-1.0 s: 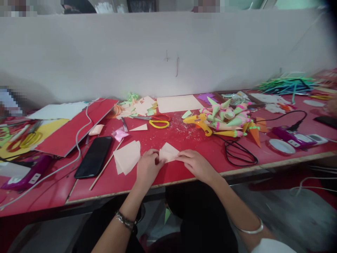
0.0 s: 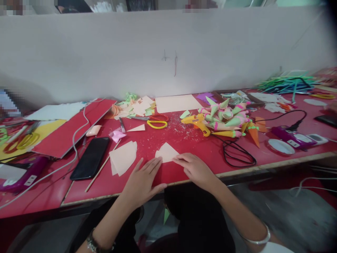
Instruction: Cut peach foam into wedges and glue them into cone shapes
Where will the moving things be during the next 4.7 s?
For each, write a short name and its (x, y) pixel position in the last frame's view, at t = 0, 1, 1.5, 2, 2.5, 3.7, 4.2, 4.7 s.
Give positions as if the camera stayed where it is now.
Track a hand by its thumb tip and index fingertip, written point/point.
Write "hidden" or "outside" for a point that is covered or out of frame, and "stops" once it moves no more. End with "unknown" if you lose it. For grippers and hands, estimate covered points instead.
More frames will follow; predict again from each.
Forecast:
peach foam wedge: (167, 153) (178, 167) (176, 165) (175, 166) (175, 166) (177, 165) (176, 166) (170, 157)
left hand: (166, 185)/(163, 161) (172, 184)/(173, 169) (171, 177)/(171, 174) (167, 171)/(161, 178) (163, 173)/(158, 176) (163, 174)/(172, 168) (160, 175)/(169, 165) (165, 183)/(172, 163)
right hand: (186, 166)/(171, 160) (183, 185)/(176, 168) (178, 172)/(176, 172) (177, 166)/(187, 171) (180, 163)/(185, 169) (185, 183)/(177, 169) (194, 175)/(187, 166) (179, 158)/(172, 158)

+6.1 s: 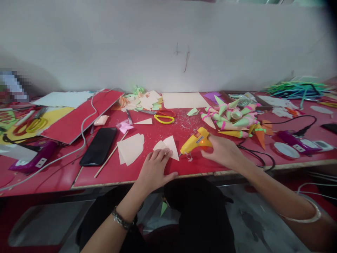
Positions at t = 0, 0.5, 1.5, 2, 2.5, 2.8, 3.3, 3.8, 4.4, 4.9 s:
yellow hot glue gun: (196, 141) (196, 142) (192, 136) (190, 132) (189, 129) (189, 130) (189, 130) (192, 125) (201, 124) (202, 126)
left hand: (178, 173)/(172, 152) (178, 173)/(172, 152) (178, 173)/(172, 151) (178, 173)/(172, 152) (178, 173)/(171, 153) (178, 172)/(172, 153) (178, 172)/(172, 152) (178, 173)/(172, 152) (165, 150)/(157, 144) (161, 144)/(159, 145)
right hand: (202, 149)/(205, 143) (204, 150)/(205, 145) (202, 142)/(202, 137) (201, 139)/(200, 135) (198, 135)/(198, 132) (194, 139)/(198, 133) (199, 137)/(198, 133) (196, 133)/(199, 128) (203, 133)/(204, 127) (207, 139)/(203, 136)

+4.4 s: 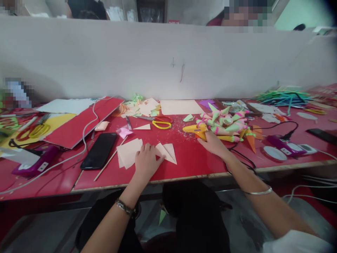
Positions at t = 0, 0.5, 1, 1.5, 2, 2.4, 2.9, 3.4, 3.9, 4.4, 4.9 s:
peach foam wedge: (166, 151) (167, 149) (156, 149) (161, 148) (163, 141) (165, 142) (163, 143) (164, 147) (161, 152) (165, 161) (165, 161)
left hand: (162, 154)/(155, 148) (158, 148)/(157, 149) (152, 142)/(150, 150) (148, 139)/(158, 147) (160, 146)/(159, 150) (154, 142)/(155, 150) (158, 145)/(158, 150) (160, 147)/(159, 154) (158, 146)/(155, 155) (166, 153)/(162, 162) (166, 152)/(163, 161)
right hand: (198, 138)/(200, 132) (201, 143)/(197, 140) (161, 151)/(156, 148) (161, 146)/(160, 147) (163, 143)/(163, 146) (165, 143)/(165, 148) (163, 144)/(163, 148) (169, 142)/(168, 150) (164, 148)/(163, 150) (165, 147)/(165, 149) (166, 149)/(165, 149)

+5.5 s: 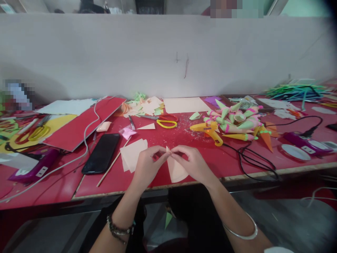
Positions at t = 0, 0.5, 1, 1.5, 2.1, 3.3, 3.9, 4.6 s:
peach foam wedge: (175, 168) (176, 169) (174, 169) (175, 163) (171, 158) (169, 162) (169, 161) (171, 149)
left hand: (169, 153)/(168, 156) (166, 152)/(167, 157) (164, 152)/(165, 154) (159, 150)/(162, 153) (142, 142)/(149, 147) (158, 150)/(154, 160) (150, 144)/(149, 153) (164, 151)/(160, 165)
right hand: (172, 155)/(168, 156) (172, 156)/(169, 159) (172, 156)/(170, 160) (173, 156)/(169, 157) (175, 154)/(174, 156) (172, 158)/(173, 162) (171, 157)/(172, 161) (173, 143)/(181, 150)

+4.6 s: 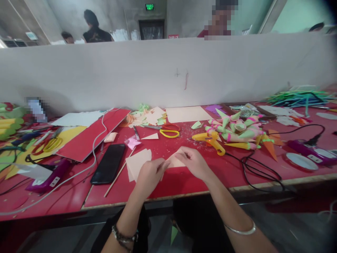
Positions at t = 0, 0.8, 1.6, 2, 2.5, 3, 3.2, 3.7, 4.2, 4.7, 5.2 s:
peach foam wedge: (175, 160) (180, 158) (160, 153) (158, 152) (154, 151) (160, 137) (161, 127) (158, 123) (167, 134) (168, 136) (166, 137)
scissors with red and yellow handles: (164, 129) (164, 129) (164, 129) (164, 129) (163, 132) (193, 137) (204, 146) (196, 164) (196, 162) (198, 164) (199, 161)
left hand: (168, 162)/(164, 176) (176, 164)/(172, 176) (150, 150)/(157, 162) (149, 149)/(155, 163) (144, 149)/(148, 165) (159, 140)/(155, 152) (162, 131)/(158, 144) (160, 130)/(156, 141) (167, 138)/(161, 149) stops
right hand: (176, 154)/(184, 161) (192, 150)/(191, 156) (215, 144)/(217, 140) (182, 129)/(179, 125) (164, 130)/(165, 127) (181, 140)/(183, 140) (193, 151)/(194, 151) (190, 174)/(192, 161) (192, 172)/(192, 160) (192, 170)/(197, 165) (190, 165)/(199, 167)

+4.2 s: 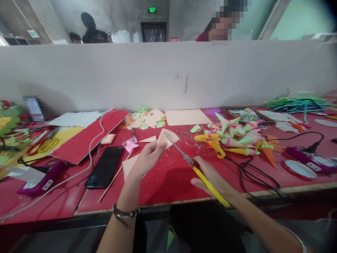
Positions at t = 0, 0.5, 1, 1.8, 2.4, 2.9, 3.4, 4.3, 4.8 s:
peach foam wedge: (165, 139) (166, 140) (164, 142) (125, 143) (138, 146) (147, 148) stops
small peach foam scrap: hidden hidden (173, 137) (165, 156) (159, 153) (156, 115) hidden hidden hidden
peach foam wedge: (130, 166) (130, 166) (130, 166) (130, 166) (130, 166) (130, 166) (132, 177) (134, 176) (137, 180)
left hand: (165, 143)/(159, 153) (166, 144)/(159, 154) (166, 146)/(159, 155) (133, 147)/(128, 149) (141, 150)/(137, 146) (134, 147)/(130, 141) (129, 143)/(132, 153) (131, 150)/(129, 161) (138, 170)/(140, 158)
right hand: (189, 178)/(190, 165) (190, 177)/(195, 171) (188, 171)/(197, 173) (193, 163)/(199, 161) (160, 153)/(163, 157) (156, 122)/(152, 118) (137, 198)/(135, 173) (135, 188)/(136, 174) (140, 179)/(139, 168)

